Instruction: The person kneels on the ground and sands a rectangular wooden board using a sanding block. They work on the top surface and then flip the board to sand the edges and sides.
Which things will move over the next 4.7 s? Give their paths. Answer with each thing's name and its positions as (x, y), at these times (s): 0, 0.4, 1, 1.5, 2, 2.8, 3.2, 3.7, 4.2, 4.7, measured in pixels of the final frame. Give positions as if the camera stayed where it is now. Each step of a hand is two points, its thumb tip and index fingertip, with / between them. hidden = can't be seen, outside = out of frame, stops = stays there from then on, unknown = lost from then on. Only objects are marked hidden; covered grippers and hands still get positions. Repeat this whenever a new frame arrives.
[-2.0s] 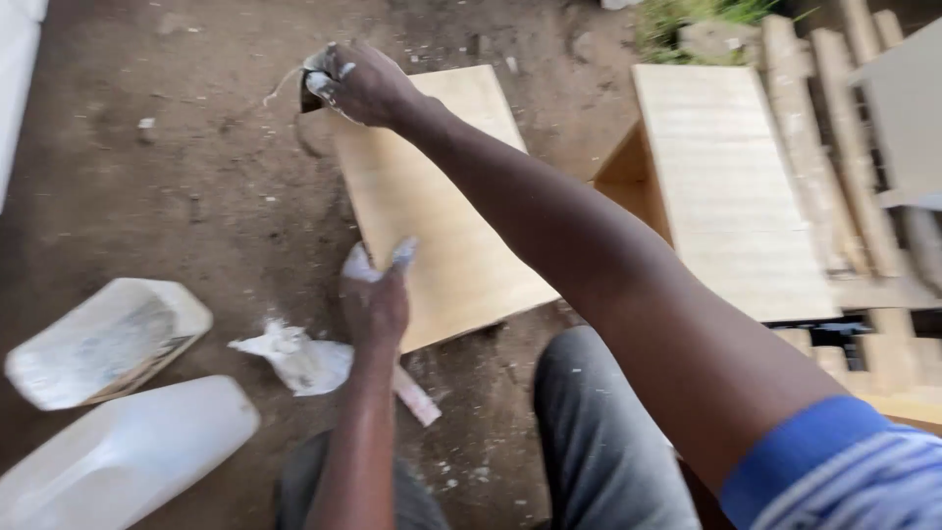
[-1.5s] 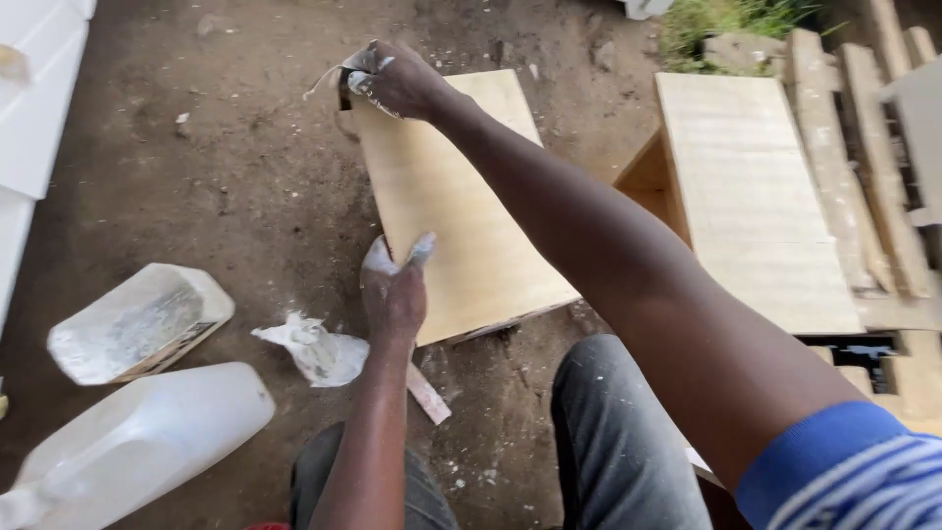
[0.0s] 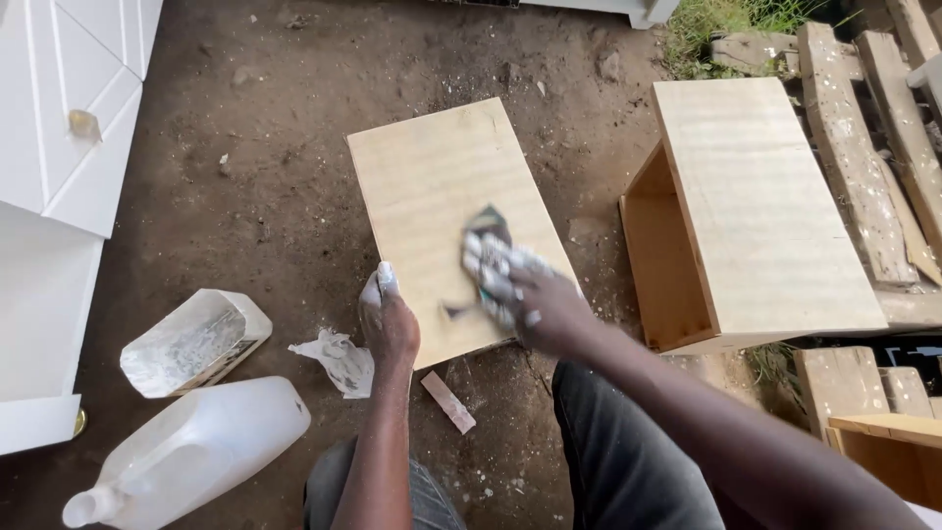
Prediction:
light plywood drawer box: (461, 230) (470, 220) (461, 211) (471, 212) (474, 207) (475, 210) (475, 208) (479, 202) (475, 202) (470, 193)
folded dark sandpaper with green backing: (487, 253) (518, 174) (447, 134) (420, 118) (428, 180) (429, 209) (393, 220) (410, 293) (407, 271) (376, 183)
left hand: (383, 262)/(388, 265) (394, 263)/(390, 262) (393, 247)/(415, 261) (394, 241)/(413, 257) (395, 239)/(406, 226) (355, 232)/(383, 201) (365, 220)/(360, 215) (440, 309)/(420, 304) (429, 266)/(389, 241) (380, 182)/(382, 170)
right hand: (508, 291)/(488, 279) (506, 210)/(495, 174) (440, 171)/(438, 130) (409, 165)/(399, 125) (424, 230)/(408, 198) (449, 188)/(439, 187) (410, 177)/(416, 164) (426, 169)/(434, 162) (411, 186)/(421, 144) (425, 180)/(423, 135)

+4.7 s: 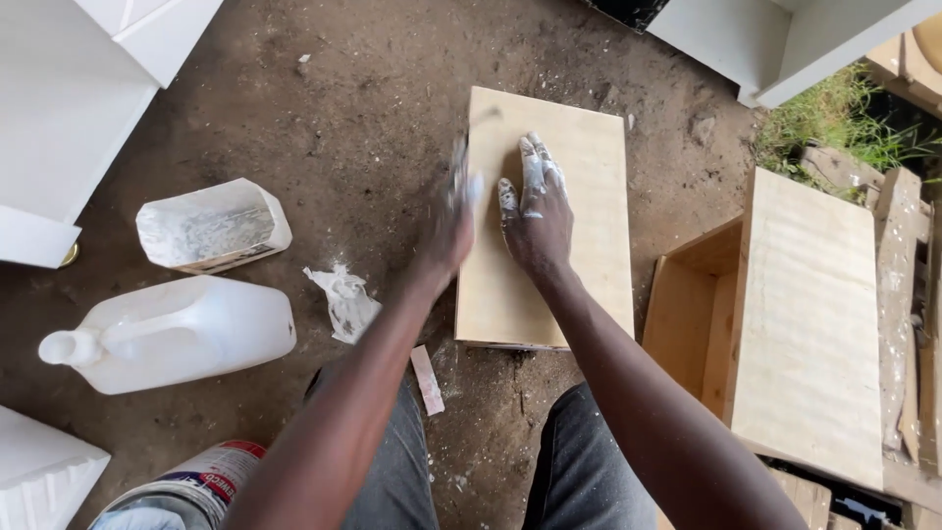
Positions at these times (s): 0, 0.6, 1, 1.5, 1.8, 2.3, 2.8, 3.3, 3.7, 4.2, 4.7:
light plywood drawer box: (546, 221) (544, 222) (543, 225) (547, 219) (550, 239) (547, 229) (560, 219) (551, 228) (553, 236) (560, 247) (563, 232)
folded dark sandpaper with green backing: (462, 174) (462, 144) (463, 110) (465, 93) (482, 79) (473, 80) (478, 131) (451, 257) (456, 275) (457, 322) (456, 331)
left hand: (470, 176)/(469, 162) (465, 145)/(475, 137) (476, 117)/(466, 99) (472, 108)/(472, 101) (493, 101)/(476, 64) (489, 115)/(475, 93) (493, 164)/(476, 133) (478, 289)/(470, 260) (484, 288)/(472, 264) (482, 303)/(458, 292) (474, 347)/(465, 323)
right hand: (509, 190)/(526, 148) (503, 191)/(519, 150) (493, 193)/(513, 154) (493, 190)/(513, 152) (497, 199)/(519, 156) (500, 196)/(517, 162) (506, 192)/(518, 164) (501, 192)/(519, 165) (501, 194)/(518, 174) (505, 197)/(521, 178) (512, 187)/(522, 167)

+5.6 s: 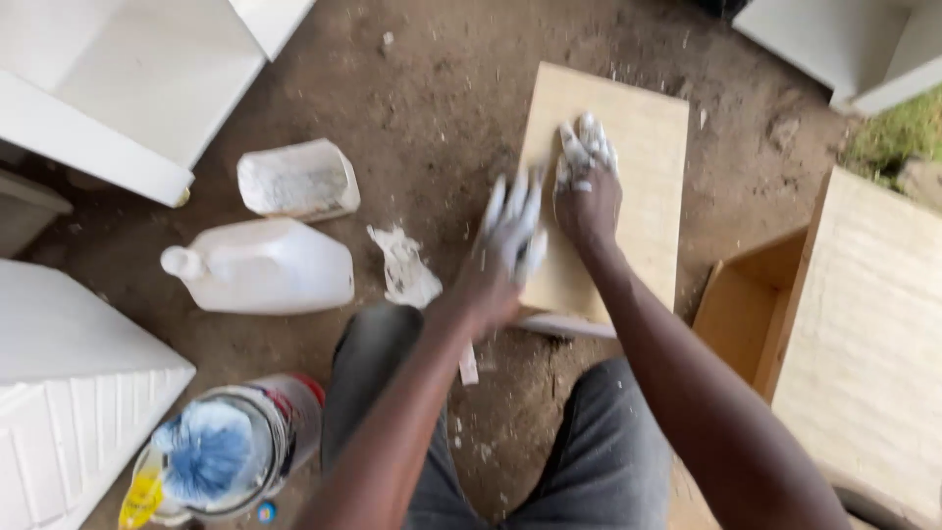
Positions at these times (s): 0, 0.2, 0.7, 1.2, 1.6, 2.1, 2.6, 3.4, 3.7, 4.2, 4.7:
light plywood drawer box: (602, 199) (606, 194) (594, 198) (603, 196) (602, 204) (595, 205) (581, 208) (588, 196) (572, 196) (583, 187) (583, 204)
folded dark sandpaper with green backing: (521, 233) (532, 225) (515, 194) (522, 258) (546, 262) (528, 275) (515, 252) (519, 224) (522, 122) (544, 87) (527, 186)
left hand: (546, 236)/(543, 183) (539, 257)/(550, 192) (531, 211)/(528, 167) (527, 271)/(541, 220) (549, 277)/(568, 226) (521, 296)/(542, 236) (531, 269)/(534, 213) (523, 252)/(522, 200) (543, 160)/(540, 104) (554, 105)/(556, 58) (543, 204)/(536, 151)
right hand: (562, 149)/(565, 137) (577, 132)/(579, 121) (580, 138)/(589, 123) (581, 124)/(587, 123) (609, 138)/(605, 106) (594, 140)/(591, 109) (565, 153)/(582, 119) (590, 136)/(589, 109) (573, 131)/(589, 105) (607, 146)/(611, 106) (590, 129)/(604, 109)

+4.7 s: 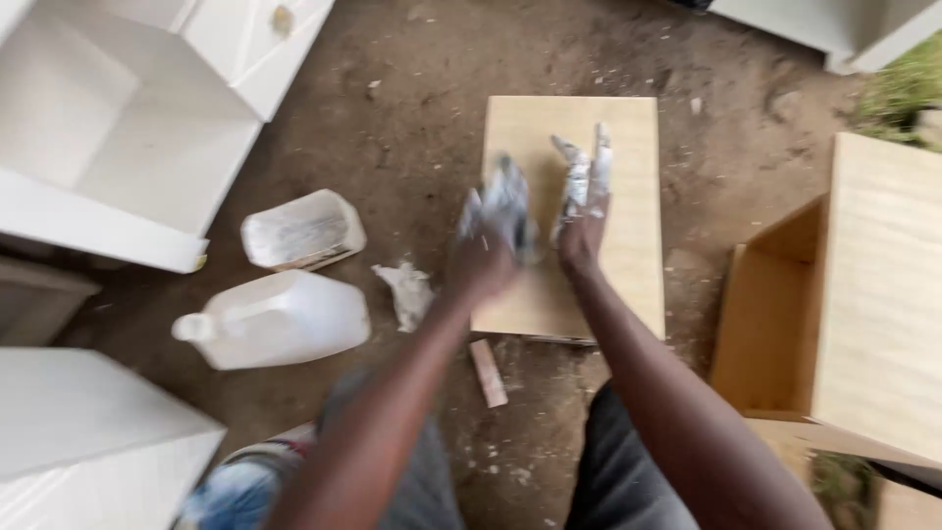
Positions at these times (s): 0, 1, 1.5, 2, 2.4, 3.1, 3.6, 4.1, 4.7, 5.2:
light plywood drawer box: (570, 215) (568, 216) (571, 200) (556, 216) (584, 223) (534, 241) (542, 201) (602, 193) (592, 179) (582, 167)
folded dark sandpaper with green backing: (512, 206) (525, 173) (552, 100) (550, 359) (508, 311) (634, 319) (696, 195) (713, 162) (712, 186) (704, 216)
left hand: (530, 221)/(515, 171) (546, 189)/(537, 135) (573, 129)/(562, 78) (568, 403)/(573, 342) (496, 293)/(480, 293) (485, 261)/(475, 289) (576, 283)/(563, 271) (589, 182)/(518, 162) (605, 190)/(569, 122) (610, 187)/(570, 115)
right hand: (562, 141)/(574, 119) (596, 164)/(613, 120) (648, 125)/(625, 105) (586, 139)/(579, 110) (536, 297)/(524, 253) (600, 342)/(602, 326) (684, 198)/(713, 167) (708, 181)/(710, 155) (704, 234)/(694, 210) (694, 258)/(686, 236)

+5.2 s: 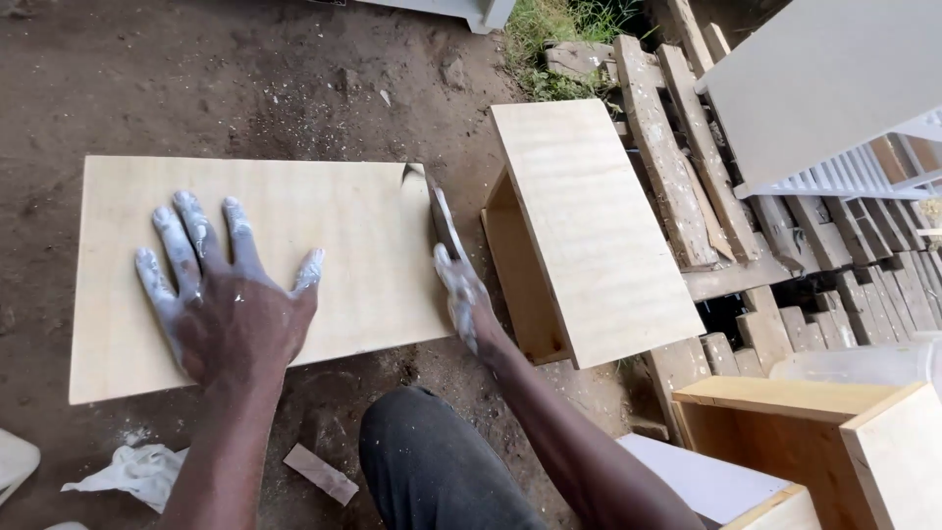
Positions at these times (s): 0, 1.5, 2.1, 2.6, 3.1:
light plywood drawer box: (262, 265) (270, 282) (281, 283) (290, 278) (290, 282)
folded dark sandpaper with green backing: (440, 221) (434, 218) (418, 185) (422, 182) (408, 195)
left hand: (319, 259)/(225, 199) (326, 270)/(235, 213) stops
right hand: (450, 266)/(437, 244) (459, 275)/(432, 250) (412, 208)/(417, 158) (410, 211)/(413, 161) (404, 217)/(405, 167)

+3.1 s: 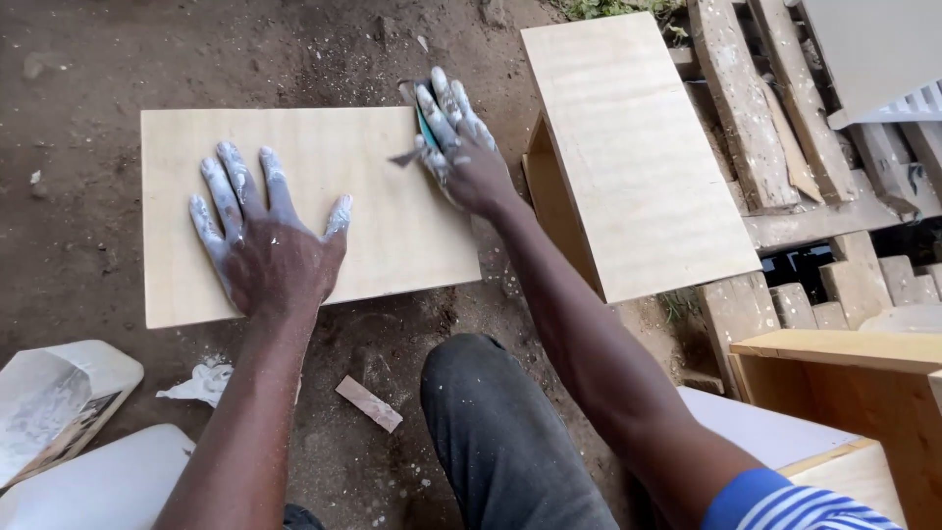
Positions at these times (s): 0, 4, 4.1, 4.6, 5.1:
folded dark sandpaper with green backing: (425, 130) (484, 229) (499, 246) (500, 255) (493, 205)
right hand: (422, 153)/(422, 101) (498, 261)/(495, 246) (500, 282)/(507, 291) (504, 299)/(488, 282) (511, 234)/(512, 229)

